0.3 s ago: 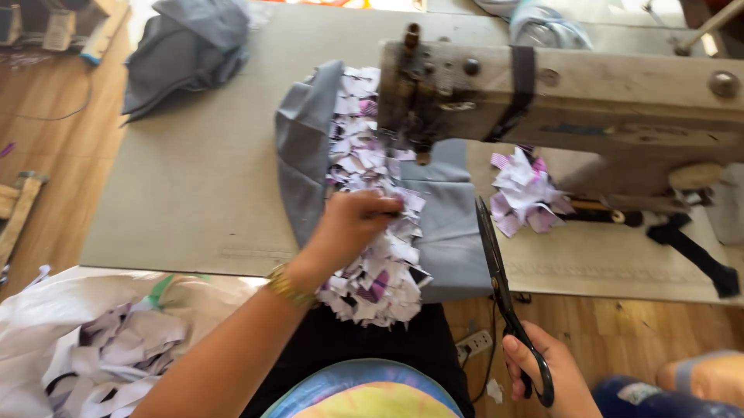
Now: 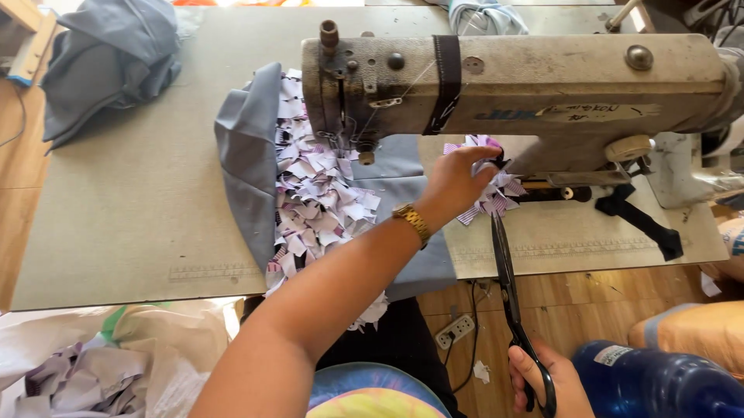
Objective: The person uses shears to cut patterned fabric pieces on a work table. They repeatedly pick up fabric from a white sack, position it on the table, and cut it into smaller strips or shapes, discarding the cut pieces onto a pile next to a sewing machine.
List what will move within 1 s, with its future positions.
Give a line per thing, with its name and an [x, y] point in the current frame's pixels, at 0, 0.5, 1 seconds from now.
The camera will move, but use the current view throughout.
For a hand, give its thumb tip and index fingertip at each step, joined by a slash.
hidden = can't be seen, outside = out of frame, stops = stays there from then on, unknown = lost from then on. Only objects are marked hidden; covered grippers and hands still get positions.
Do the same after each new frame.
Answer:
black shears: [513, 313] [461, 282] [455, 245]
left hand: [487, 171]/[495, 153] [347, 226]/[348, 193] [151, 311]/[146, 287]
right hand: [508, 347]/[514, 367] [453, 313]/[480, 329] [453, 272]/[473, 284]

